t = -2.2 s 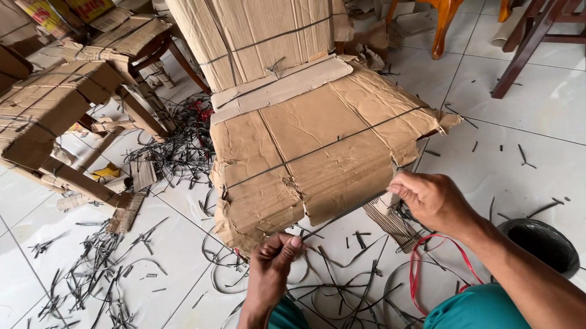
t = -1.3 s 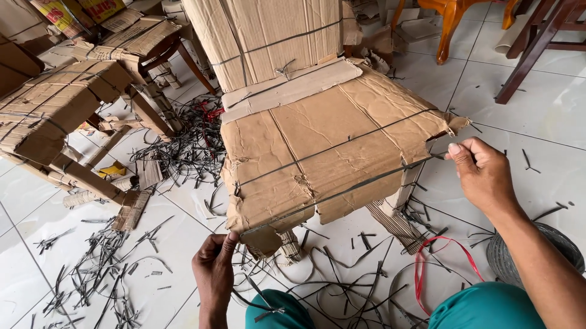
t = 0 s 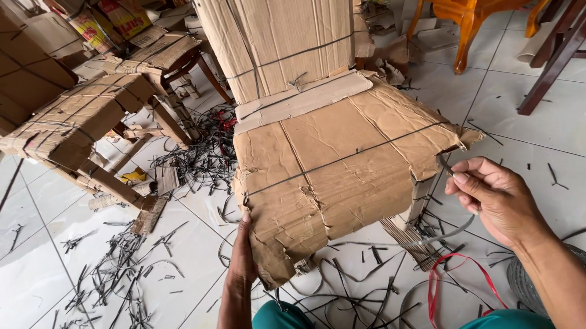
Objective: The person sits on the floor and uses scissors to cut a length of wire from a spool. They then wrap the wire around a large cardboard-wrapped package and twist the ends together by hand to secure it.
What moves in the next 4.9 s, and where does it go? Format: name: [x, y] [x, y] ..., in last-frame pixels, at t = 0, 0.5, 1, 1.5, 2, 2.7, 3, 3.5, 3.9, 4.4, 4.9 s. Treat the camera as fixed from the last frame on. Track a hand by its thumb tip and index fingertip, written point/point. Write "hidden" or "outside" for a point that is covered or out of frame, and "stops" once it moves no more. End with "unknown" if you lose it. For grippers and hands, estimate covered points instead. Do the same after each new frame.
cardboard-wrapped wooden chair: [325, 139] [348, 146] [360, 150] [363, 149] [361, 150] [360, 149] [358, 150] [355, 148] [357, 140] [351, 138] [355, 144]
length of gray tying wire: [430, 239] [431, 172] [432, 173] [426, 170] [423, 169] [416, 170] [416, 171] [330, 133] [298, 127] [287, 124] [350, 136]
left hand: [246, 214]/[267, 207] [347, 257]/[333, 234] [326, 237]/[336, 237] [271, 145]/[269, 143] [273, 144]/[268, 142] [275, 136]/[267, 144] [276, 135]/[266, 142] [277, 134]/[266, 141] stops
right hand: [458, 179]/[455, 173] [441, 177]/[435, 182] [450, 179]/[447, 185] [444, 174]/[439, 183] [443, 175]/[438, 182] [435, 179]/[438, 183] [435, 179]/[438, 183] [346, 137]/[349, 140] [306, 127]/[310, 134] [289, 126]/[293, 122] [366, 152]/[361, 141]

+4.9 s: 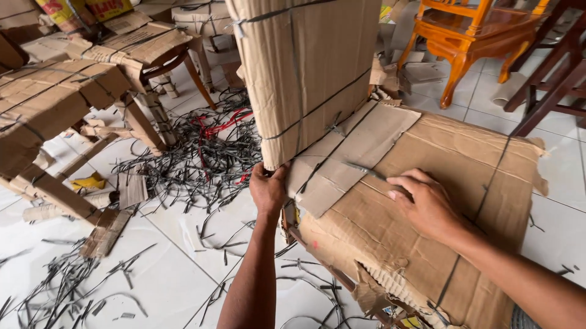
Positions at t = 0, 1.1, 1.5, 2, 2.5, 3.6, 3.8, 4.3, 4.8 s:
length of gray tying wire: [375, 175] [359, 180] [335, 166] [308, 154] [360, 181] [457, 231] [455, 230] [450, 228] [434, 219]
left hand: [290, 163]/[277, 164] [284, 164]/[271, 165] [284, 165]/[273, 166] [284, 166]/[272, 166] [284, 168]/[269, 165] [379, 211]/[382, 213] [389, 212]/[387, 198] [366, 195]/[362, 194] [332, 166]/[325, 167]
right hand: [394, 194]/[387, 181] [382, 207]/[368, 191] [351, 178]/[339, 175] [313, 159]/[309, 154] [378, 165]/[375, 144] [516, 275]/[520, 272] [521, 266]/[527, 260] [496, 267]/[504, 267] [498, 260]/[504, 256]

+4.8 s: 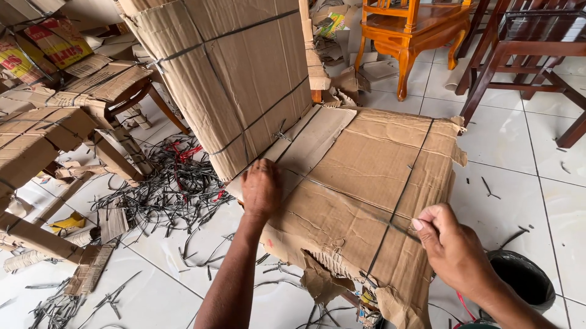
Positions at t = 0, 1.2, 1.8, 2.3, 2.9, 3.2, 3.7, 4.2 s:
cardboard-wrapped wooden chair: [322, 178] [322, 178] [322, 178] [322, 178] [322, 178] [348, 185] [367, 191] [372, 191]
length of gray tying wire: [353, 199] [343, 186] [337, 198] [330, 201] [363, 212] [363, 212] [363, 212] [371, 215]
left hand: [278, 169]/[274, 171] [262, 171]/[264, 171] [252, 172]/[255, 175] [219, 176]/[214, 179] [214, 183]/[231, 176] [234, 214]/[253, 199] [245, 230]/[244, 213] [262, 233]/[265, 239]
right hand: [419, 227]/[425, 222] [377, 216]/[372, 196] [383, 217]/[374, 203] [375, 234]/[374, 210] [386, 303]/[363, 242] [456, 295]/[428, 229] [496, 292]/[469, 213] [508, 292]/[466, 215]

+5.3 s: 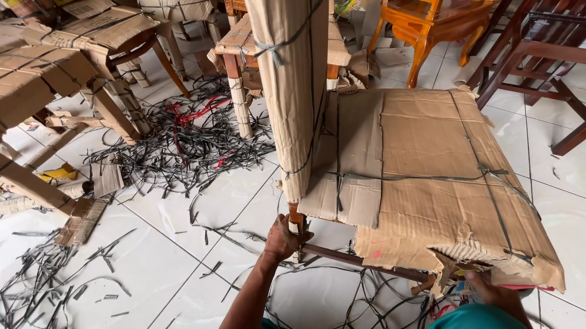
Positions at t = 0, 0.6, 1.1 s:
cardboard-wrapped wooden chair: [389, 169] [380, 161] [354, 136]
length of gray tying wire: [412, 177] [411, 156] [385, 111]
left hand: [309, 236]/[297, 224] [296, 239]/[287, 233] [265, 202]/[263, 203]
right hand: [468, 283]/[478, 262] [461, 253]/[470, 252] [450, 196]/[470, 228]

